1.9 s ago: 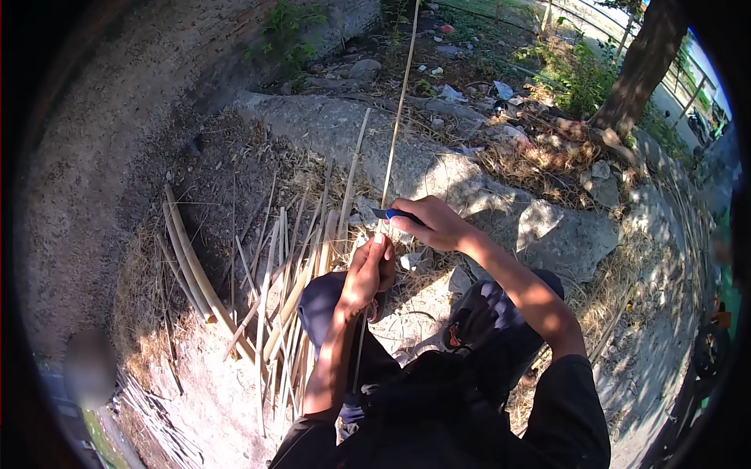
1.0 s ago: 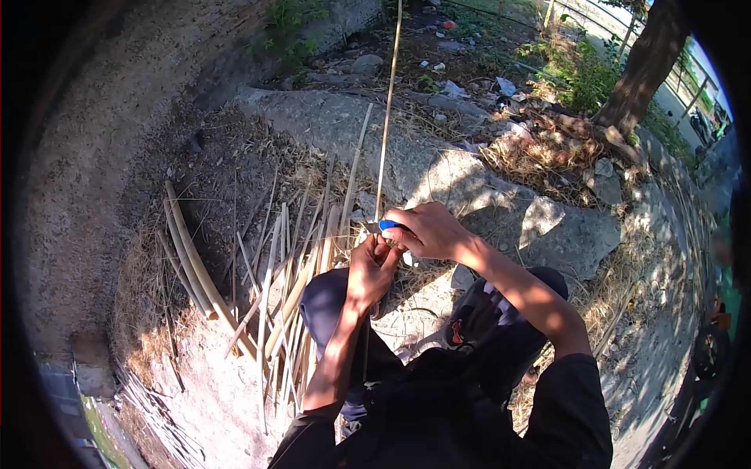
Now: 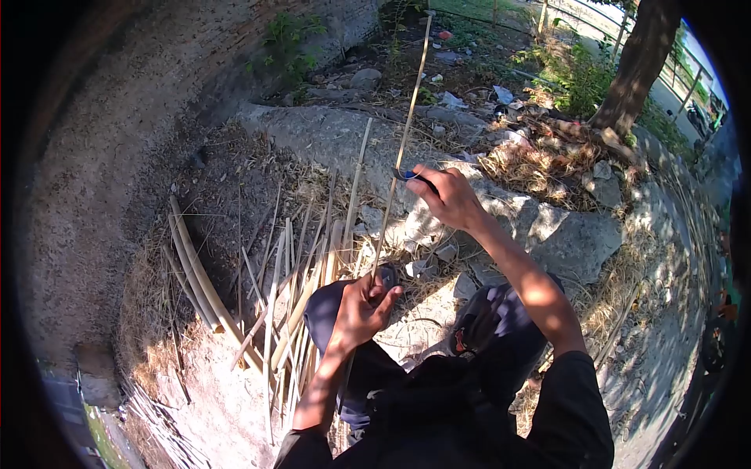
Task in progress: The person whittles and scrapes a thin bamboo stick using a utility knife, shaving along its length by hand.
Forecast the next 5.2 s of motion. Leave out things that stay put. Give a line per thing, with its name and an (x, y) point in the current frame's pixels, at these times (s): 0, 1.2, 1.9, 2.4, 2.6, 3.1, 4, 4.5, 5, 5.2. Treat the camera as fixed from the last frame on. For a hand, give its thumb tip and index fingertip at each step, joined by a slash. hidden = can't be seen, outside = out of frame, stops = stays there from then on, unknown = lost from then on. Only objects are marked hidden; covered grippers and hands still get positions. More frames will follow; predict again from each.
thin bamboo stick: (388, 209) (257, 186) (257, 207) (266, 217) (313, 185) (404, 201) (416, 188) (404, 182) (390, 184) (390, 186)
blue utility knife: (413, 178) (488, 168) (449, 162) (449, 163) (449, 165) (424, 207) (441, 182) (409, 208) (399, 219) (398, 219)
left hand: (399, 289)/(373, 299) (260, 243)/(272, 270) (256, 238)/(267, 261) (262, 252)/(266, 270) (305, 235)/(314, 262) (385, 263)/(396, 286) (402, 239)/(419, 254) (398, 230)/(406, 246) (388, 235)/(392, 247) (385, 238)/(389, 249)
right hand: (411, 183)/(414, 179) (485, 130)/(467, 145) (440, 163)/(441, 169) (438, 166)/(439, 168) (439, 164)/(442, 156) (396, 220)/(404, 222) (412, 194)/(419, 195) (410, 212)/(414, 209) (397, 225)/(404, 216) (396, 226)/(402, 215)

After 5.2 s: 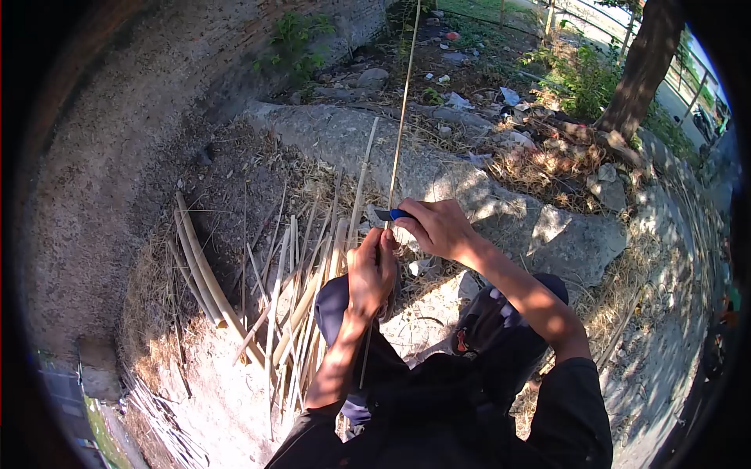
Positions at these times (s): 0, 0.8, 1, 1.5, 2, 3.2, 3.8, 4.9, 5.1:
thin bamboo stick: (393, 183) (392, 221) (392, 231) (387, 267) (358, 277) (401, 198) (453, 106) (449, 134) (450, 134)
blue utility knife: (400, 216) (420, 175) (426, 167) (445, 139) (497, 144) (489, 164) (488, 144) (479, 158) (478, 160)
left hand: (387, 234)/(391, 245) (379, 282)/(377, 290) (373, 308)/(373, 313) (355, 354)/(354, 359) (332, 362)/(329, 368) (338, 230)/(332, 233) (392, 224)/(378, 202) (429, 254)/(430, 238) (430, 255)/(432, 243)
right hand: (398, 222)/(405, 212) (419, 182)/(426, 176) (428, 170)/(430, 164) (446, 141)/(448, 142) (502, 123)/(495, 128) (469, 174)/(480, 167) (470, 140)/(470, 148) (448, 153)/(442, 154) (446, 156)/(443, 155)

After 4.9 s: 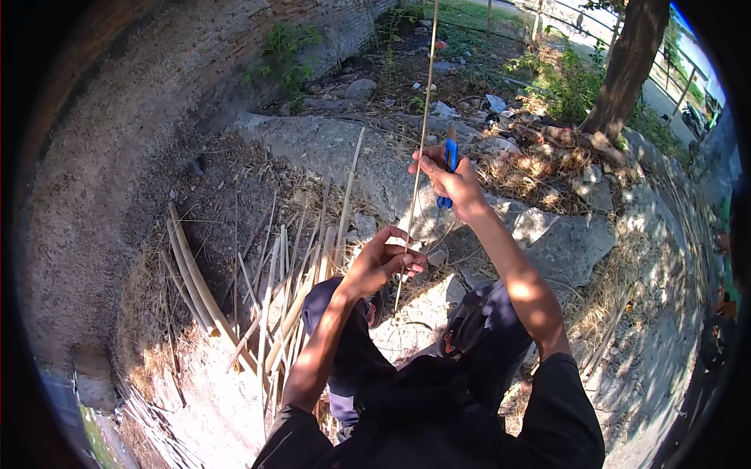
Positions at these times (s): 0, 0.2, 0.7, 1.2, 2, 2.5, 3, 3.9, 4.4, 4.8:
thin bamboo stick: (422, 141) (423, 140) (427, 149) (426, 147) (417, 144) (424, 150) (414, 151) (387, 160) (388, 156) (408, 161)
blue utility knife: (451, 162) (450, 163) (450, 163) (447, 165) (440, 164) (446, 163) (421, 158) (401, 196) (397, 198) (428, 158)
left hand: (407, 255)/(408, 240) (408, 256)/(410, 244) (401, 243)/(412, 246) (400, 245)/(411, 261) (400, 246)/(411, 259) (393, 231)/(397, 235) (395, 205)/(403, 212) (377, 211)/(389, 223) (376, 215)/(385, 228) (384, 238)/(387, 246)
right hand: (421, 158)/(416, 160) (419, 161)/(417, 160) (420, 165)/(423, 163) (415, 169)/(424, 168) (406, 168)/(407, 164) (418, 164)/(410, 157) (421, 159)/(415, 164) (395, 203)/(396, 192) (392, 206)/(396, 194) (417, 162)/(422, 155)

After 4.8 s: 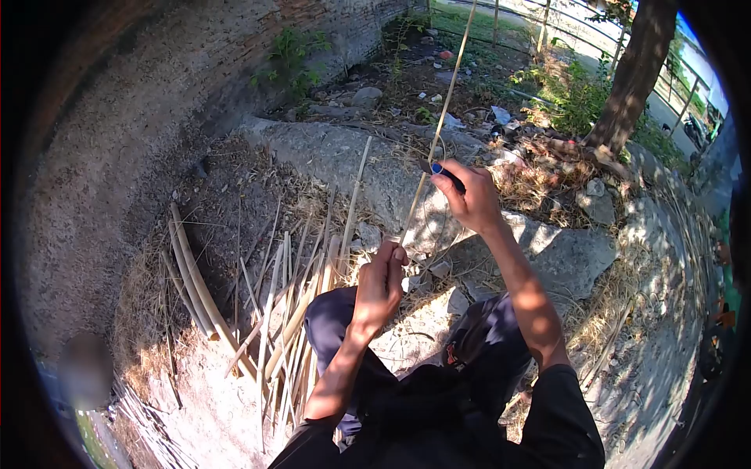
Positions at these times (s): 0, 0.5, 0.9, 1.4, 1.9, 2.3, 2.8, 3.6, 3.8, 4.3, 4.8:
thin bamboo stick: (424, 176) (424, 213) (444, 182) (448, 175) (425, 183) (401, 181) (394, 174) (366, 170) (398, 172) (464, 130) (399, 169)
blue utility knife: (444, 174) (521, 155) (471, 169) (473, 166) (447, 175) (415, 205) (406, 202) (387, 233) (401, 237) (383, 209) (379, 184)
left hand: (397, 252)/(400, 260) (381, 314)/(386, 325) (411, 246)/(419, 263) (413, 232)/(423, 238) (404, 235)/(414, 241) (391, 229)/(400, 234) (391, 225)/(396, 225) (380, 225)/(393, 232) (398, 231)/(410, 241) (389, 214)/(400, 211) (383, 188)/(376, 197)
right hand: (433, 177)/(437, 170) (526, 131)/(503, 134) (449, 164)/(440, 155) (451, 165)/(444, 153) (429, 176)/(424, 168) (410, 216)/(408, 198) (405, 212)/(406, 194) (423, 179)/(416, 172) (415, 180)/(404, 183) (469, 145)/(455, 139) (419, 188)/(409, 186)

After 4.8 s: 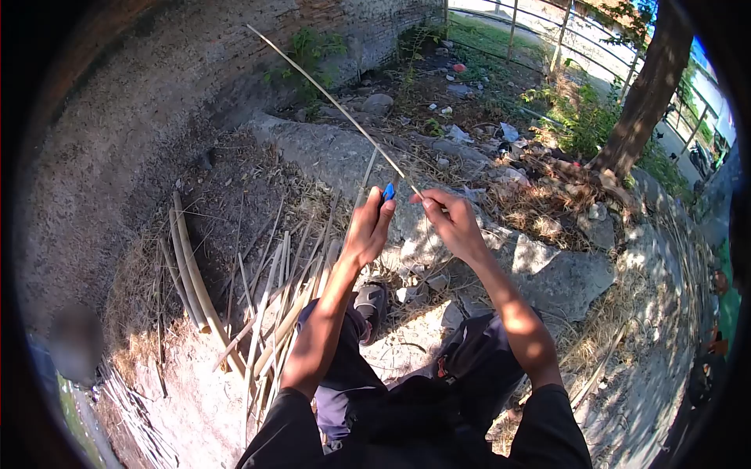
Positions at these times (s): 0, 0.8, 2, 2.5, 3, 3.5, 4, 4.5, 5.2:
thin bamboo stick: (408, 182) (402, 190) (379, 200) (392, 185) (389, 183) (398, 187) (416, 198) (453, 209) (402, 213)
blue utility knife: (387, 195) (393, 200) (350, 200) (400, 209) (398, 209) (397, 205) (377, 189) (298, 188) (341, 204)
left hand: (390, 199)/(383, 207) (396, 205)/(381, 212) (381, 200)/(368, 206) (405, 215)/(388, 218) (403, 213)/(388, 215) (403, 210)/(386, 212) (383, 192)/(368, 201) (305, 184)/(310, 200) (376, 196)/(365, 208)
right hand: (427, 202)/(417, 199) (423, 207)/(416, 201) (403, 218)/(402, 217) (420, 207)/(422, 207) (419, 205)/(421, 206) (423, 206)/(422, 205) (431, 206)/(427, 208) (459, 209)/(452, 211) (415, 220)/(412, 217)

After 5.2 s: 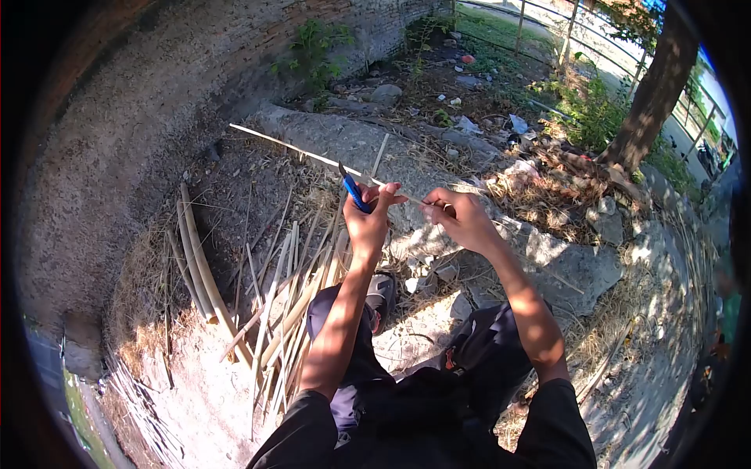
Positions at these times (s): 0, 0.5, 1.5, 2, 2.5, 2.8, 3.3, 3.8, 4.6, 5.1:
thin bamboo stick: (414, 200) (433, 188) (447, 191) (461, 204) (483, 208) (494, 210) (499, 222) (526, 247) (438, 215) (457, 215)
blue utility knife: (353, 191) (419, 200) (419, 194) (377, 169) (374, 165) (380, 163) (384, 164) (337, 168) (358, 179) (329, 186)
left hand: (388, 184)/(377, 196) (423, 207)/(409, 209) (422, 200)/(406, 203) (381, 175)/(368, 184) (376, 170)/(364, 177) (383, 169)/(370, 174) (385, 171)/(373, 168) (337, 168)/(331, 179) (396, 178)/(381, 188) (361, 175)/(348, 189)
right hand: (427, 208)/(425, 205) (439, 194)/(440, 190) (445, 190)/(445, 188) (451, 197)/(448, 196) (464, 196)/(461, 193) (467, 194)/(464, 194) (465, 200)/(465, 202) (507, 231)/(508, 228) (442, 218)/(436, 213) (453, 215)/(449, 213)

